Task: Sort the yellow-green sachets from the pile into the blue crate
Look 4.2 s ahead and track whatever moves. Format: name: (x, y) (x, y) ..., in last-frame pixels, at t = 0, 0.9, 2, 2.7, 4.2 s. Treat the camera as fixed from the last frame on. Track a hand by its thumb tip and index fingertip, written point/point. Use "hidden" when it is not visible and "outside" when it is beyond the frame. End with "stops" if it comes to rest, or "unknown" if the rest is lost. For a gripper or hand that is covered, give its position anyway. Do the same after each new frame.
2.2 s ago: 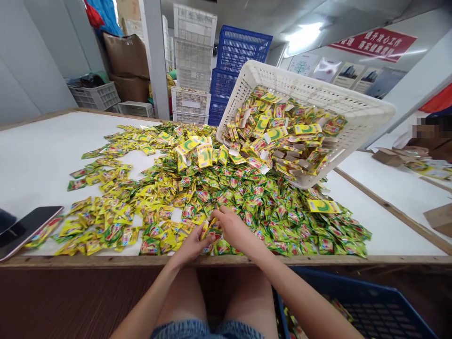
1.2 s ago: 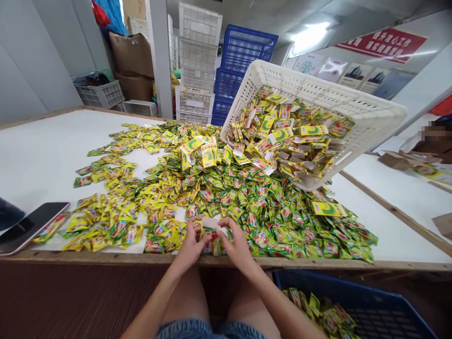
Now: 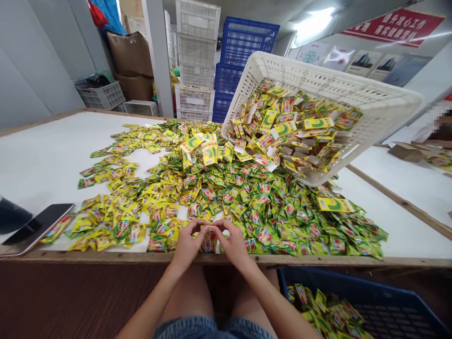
small yellow-green carton: hidden hidden (177, 218) (182, 219) (202, 223)
left hand: (209, 227)/(211, 225) (197, 225)/(202, 222) (184, 222)/(183, 219) (190, 223)/(186, 217) (205, 230)/(205, 217)
right hand: (215, 227)/(211, 227) (314, 246)/(311, 243) (213, 231)/(200, 220) (215, 215)/(204, 213) (213, 211)/(208, 208)

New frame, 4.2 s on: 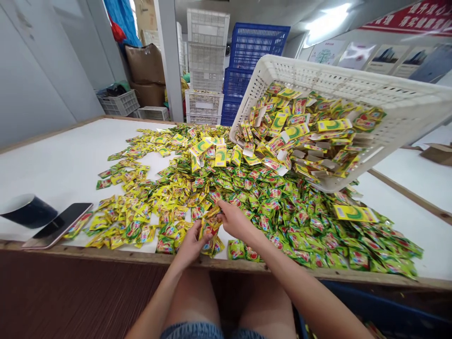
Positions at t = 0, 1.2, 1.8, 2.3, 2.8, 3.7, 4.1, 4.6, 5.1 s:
small yellow-green carton: (210, 227) (207, 231) (226, 241) (228, 244) (224, 242) hidden hidden hidden hidden
small yellow-green carton: (275, 166) (275, 166) (275, 166) (275, 166) (275, 166) (275, 166) (275, 166) (272, 165) (230, 202)
left hand: (213, 234)/(213, 221) (209, 229)/(200, 215) (223, 232)/(222, 228) (225, 234)/(224, 229) (225, 228)/(225, 226) (220, 234)/(224, 233) (218, 236)/(222, 234) (217, 236)/(222, 234) (216, 236)/(208, 218)
right hand: (221, 215)/(216, 211) (214, 231)/(216, 219) (231, 232)/(225, 231) (230, 233)/(229, 230) (230, 227)/(227, 229) (335, 265)/(331, 259) (253, 260)/(252, 253) (270, 171)/(267, 173) (247, 209)/(240, 211)

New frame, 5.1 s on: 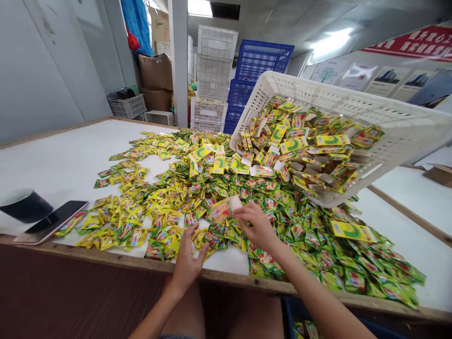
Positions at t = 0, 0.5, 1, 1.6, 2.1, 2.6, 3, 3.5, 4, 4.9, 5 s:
small yellow-green carton: (224, 210) (188, 230) (185, 232) (182, 233) (185, 232) (198, 240) (201, 247) (203, 249) (205, 248) (210, 248) (209, 248)
bunch of yellow-green sachets: hidden hidden (222, 233) (211, 229) (205, 231) (236, 236) (227, 238) (225, 236) (220, 248) (211, 229) (210, 229)
left hand: (206, 244)/(200, 225) (190, 233)/(185, 227) (189, 234)/(184, 227) (185, 234)/(179, 225) (187, 233)/(182, 223) (203, 238)/(202, 225) (203, 240)/(208, 233) (209, 241)/(212, 236) (209, 242)/(212, 234) (212, 248)/(214, 241) (212, 248)/(215, 239)
right hand: (238, 218)/(232, 220) (209, 257)/(205, 231) (221, 233)/(221, 232) (210, 227)/(212, 225) (204, 229)/(207, 227) (244, 229)/(247, 232) (232, 232)/(234, 233) (229, 232)/(227, 232) (217, 257)/(216, 251) (211, 233)/(207, 223) (209, 232)/(207, 221)

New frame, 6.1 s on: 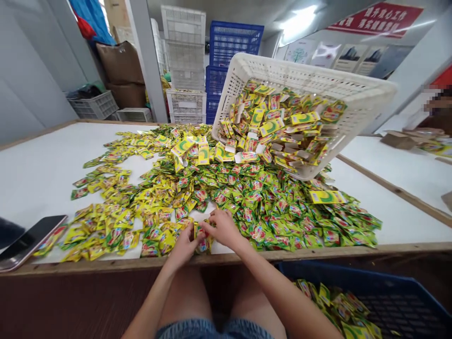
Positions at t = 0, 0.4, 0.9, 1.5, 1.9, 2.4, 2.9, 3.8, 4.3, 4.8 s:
small yellow-green carton: (246, 157) (246, 157) (246, 157) (246, 157) (246, 157) (246, 157) (246, 157) (257, 158) (262, 159) (183, 228)
left hand: (205, 234)/(205, 225) (202, 232)/(196, 218) (202, 231)/(202, 227) (200, 227)/(202, 226) (201, 224)/(202, 225) (201, 234)/(202, 225) (212, 229)/(213, 217) (218, 245)/(211, 221) (217, 244)/(209, 219) (194, 225)/(194, 217)
right hand: (203, 223)/(207, 225) (206, 223)/(208, 228) (208, 226)/(205, 229) (207, 227)/(205, 228) (208, 224)/(207, 226) (212, 234)/(210, 228) (343, 285)/(339, 277) (245, 168)/(246, 163) (263, 168)/(259, 162) (201, 215)/(195, 212)

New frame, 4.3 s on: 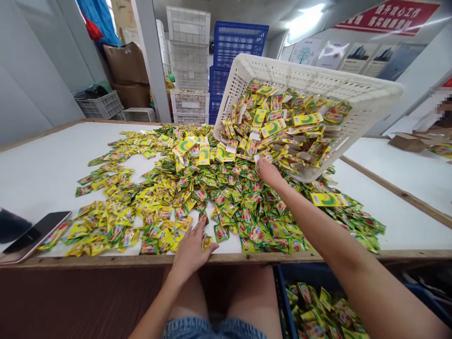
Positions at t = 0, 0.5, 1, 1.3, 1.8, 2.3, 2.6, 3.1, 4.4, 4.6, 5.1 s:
small yellow-green carton: (262, 161) (180, 227) (189, 233) (189, 241) (188, 247) (192, 234) (183, 235) (184, 235) (189, 241) (191, 238) (198, 237)
bunch of yellow-green sachets: hidden hidden (208, 222) (207, 227) (210, 226) (213, 226) (207, 233) (205, 234) (213, 232) (215, 225) (204, 223)
left hand: (214, 244)/(207, 219) (192, 224)/(191, 217) (201, 235)/(202, 223) (196, 232)/(199, 222) (196, 235)/(202, 224) (201, 238)/(206, 226) (195, 238)/(202, 228) (194, 241)/(200, 231) (201, 233)/(206, 225) (203, 232)/(206, 224) (213, 233)/(212, 233)
right hand: (262, 170)/(259, 164) (199, 215)/(193, 211) (207, 226)/(202, 221) (204, 224)/(207, 228) (207, 225)/(207, 223) (214, 230)/(215, 226) (204, 233)/(207, 231) (199, 236)/(200, 234) (206, 230)/(207, 224) (213, 222)/(214, 220) (208, 223)/(201, 223)

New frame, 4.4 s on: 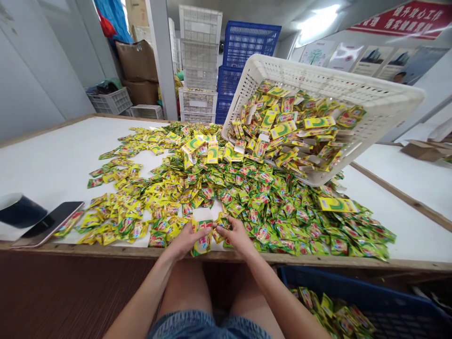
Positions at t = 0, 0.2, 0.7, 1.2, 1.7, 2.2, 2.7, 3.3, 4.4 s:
small yellow-green carton: (202, 234) (204, 232) (210, 232) (210, 231) (211, 229) (213, 234) (213, 234) (214, 231) hidden
bunch of yellow-green sachets: (221, 229) (224, 222) (213, 219) hidden hidden hidden hidden hidden hidden
left hand: (211, 229)/(215, 222) (212, 228)/(214, 221) (222, 230)/(220, 229) (222, 228)/(220, 229) (219, 228)/(217, 221) (212, 228)/(208, 219) (212, 224)/(215, 223) (212, 219)/(213, 219) (190, 147)/(187, 144)
right hand: (215, 227)/(215, 220) (222, 219)/(223, 217) (217, 220)/(210, 219) (209, 220)/(212, 218) (212, 222)/(214, 226) (220, 225)/(218, 221) (218, 224)/(214, 223) (218, 216)/(217, 219) (276, 183)/(274, 182)

